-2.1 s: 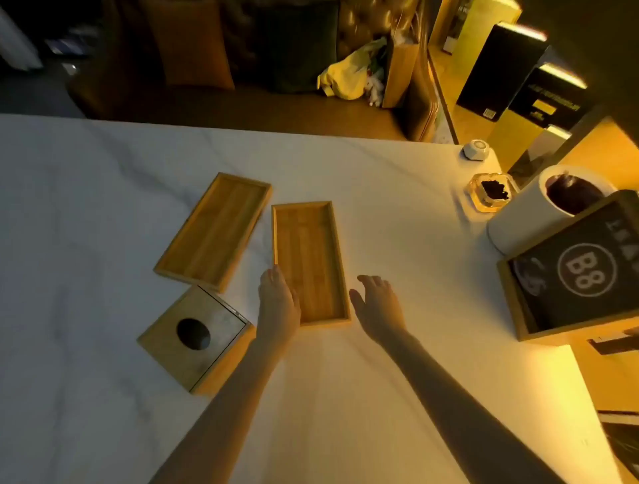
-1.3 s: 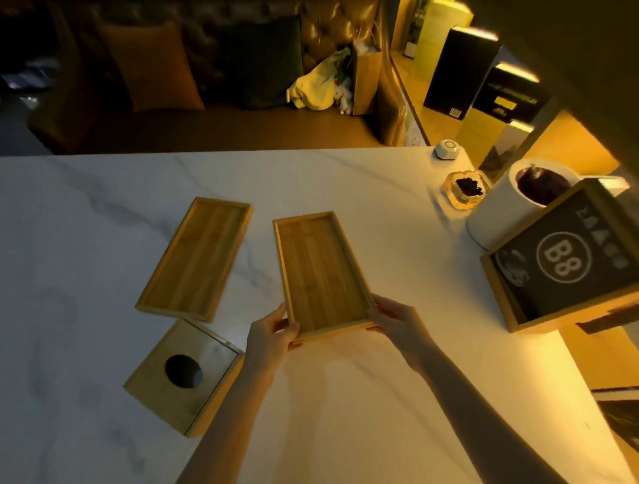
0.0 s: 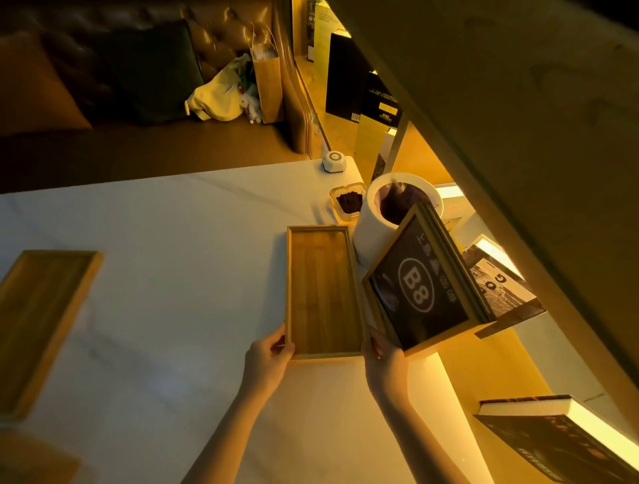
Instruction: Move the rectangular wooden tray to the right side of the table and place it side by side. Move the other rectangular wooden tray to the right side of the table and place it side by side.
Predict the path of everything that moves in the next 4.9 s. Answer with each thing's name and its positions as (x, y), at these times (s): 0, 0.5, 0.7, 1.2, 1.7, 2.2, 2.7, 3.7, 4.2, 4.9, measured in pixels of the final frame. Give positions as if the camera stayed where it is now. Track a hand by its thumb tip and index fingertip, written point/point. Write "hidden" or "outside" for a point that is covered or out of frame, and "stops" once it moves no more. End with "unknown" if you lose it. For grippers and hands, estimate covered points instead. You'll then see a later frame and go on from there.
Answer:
rectangular wooden tray: (35, 327) (35, 327) (35, 327) (35, 327) (35, 327) (35, 327) (35, 327) (41, 327) (49, 306) (208, 312)
left hand: (292, 342)/(286, 320) (295, 350)/(287, 327) (296, 362)/(291, 340) (308, 366)/(303, 347) (310, 368)/(304, 350) (253, 370)/(240, 367) (4, 384)/outside outside outside (143, 394)/(149, 366)
right hand: (367, 340)/(359, 324) (361, 368)/(363, 344) (345, 400)/(348, 363) (359, 408)/(365, 369) (363, 412)/(366, 372) (310, 356)/(316, 356) (85, 367)/(103, 350) (7, 376)/(25, 362) (38, 362)/(67, 334) (244, 373)/(240, 349)

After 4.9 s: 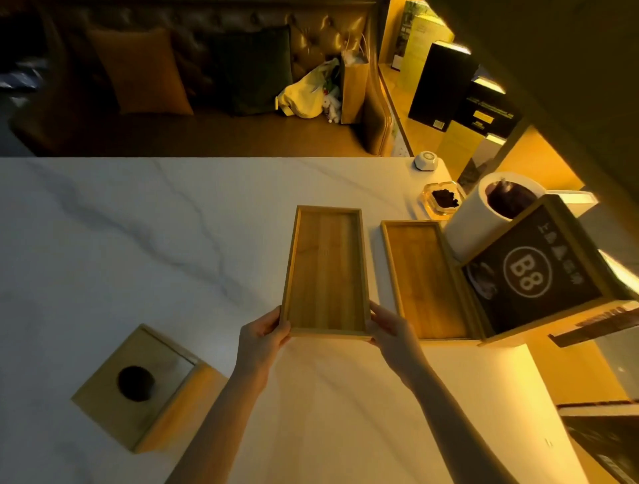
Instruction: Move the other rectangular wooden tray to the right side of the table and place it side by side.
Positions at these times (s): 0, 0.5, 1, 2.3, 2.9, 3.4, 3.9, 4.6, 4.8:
rectangular wooden tray: (326, 270) (350, 279) (354, 277) (355, 280) stops
left hand: (289, 320)/(291, 300) (322, 322)/(320, 308) (325, 322)/(319, 309) (346, 365)/(326, 337) (352, 363)/(330, 339) (338, 383)/(333, 342) (372, 366)/(370, 330) (420, 372)/(419, 335) (420, 372)/(419, 335)
right hand: (368, 320)/(361, 302) (395, 321)/(389, 305) (396, 318)/(394, 305) (382, 359)/(384, 351) (389, 367)/(392, 351) (387, 378)/(392, 350) (423, 363)/(437, 331) (441, 370)/(445, 337) (433, 368)/(443, 337)

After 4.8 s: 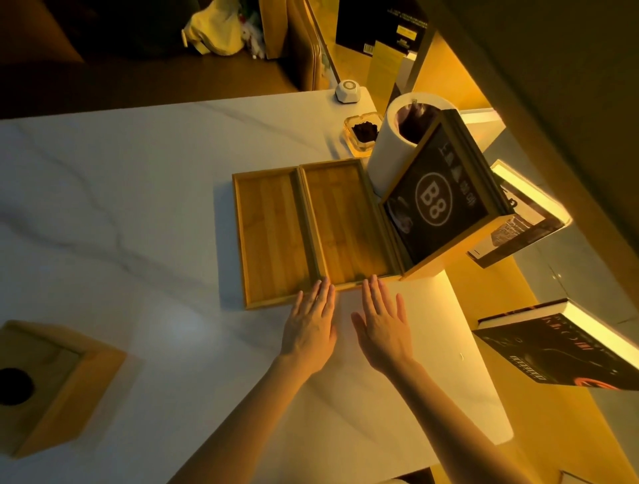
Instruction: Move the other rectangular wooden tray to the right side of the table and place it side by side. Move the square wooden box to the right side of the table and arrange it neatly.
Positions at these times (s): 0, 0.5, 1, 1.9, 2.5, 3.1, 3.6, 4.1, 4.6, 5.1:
square wooden box with oval hole: (38, 386) (38, 386) (38, 386) (42, 379) (114, 338) (342, 350) (386, 354) (389, 352) (391, 352) (392, 345)
left hand: (339, 316)/(333, 280) (313, 295)/(312, 279) (37, 336)/(50, 325) outside (45, 359)/(54, 353) (305, 353)/(297, 353) (357, 354)/(346, 350) (372, 368)/(340, 324) (387, 393)/(350, 330) (375, 369)/(359, 305)
right hand: (351, 310)/(363, 278) (317, 288)/(319, 283) (116, 328)/(123, 323) (53, 381)/(87, 350) (143, 349)/(158, 316) (385, 363)/(389, 336) (426, 362)/(426, 342) (434, 366)/(457, 324) (418, 406)/(438, 351) (392, 401)/(431, 355)

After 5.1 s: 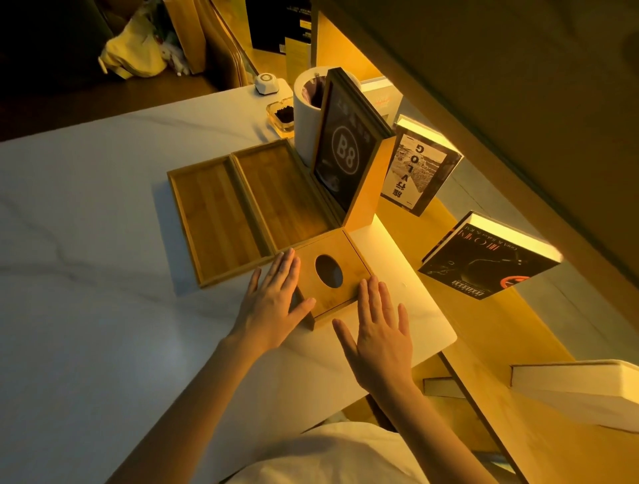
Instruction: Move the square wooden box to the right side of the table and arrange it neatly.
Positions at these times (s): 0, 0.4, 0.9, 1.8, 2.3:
square wooden box with oval hole: (329, 274) (330, 273) (348, 256) (380, 235) (379, 232)
left hand: (318, 297)/(297, 251) (315, 306)/(295, 264) (334, 286)/(315, 246) (369, 262)/(351, 225) (351, 243)/(338, 220)
right hand: (334, 317)/(364, 276) (321, 324)/(342, 292) (341, 305)/(360, 272) (377, 284)/(393, 248) (370, 259)/(373, 236)

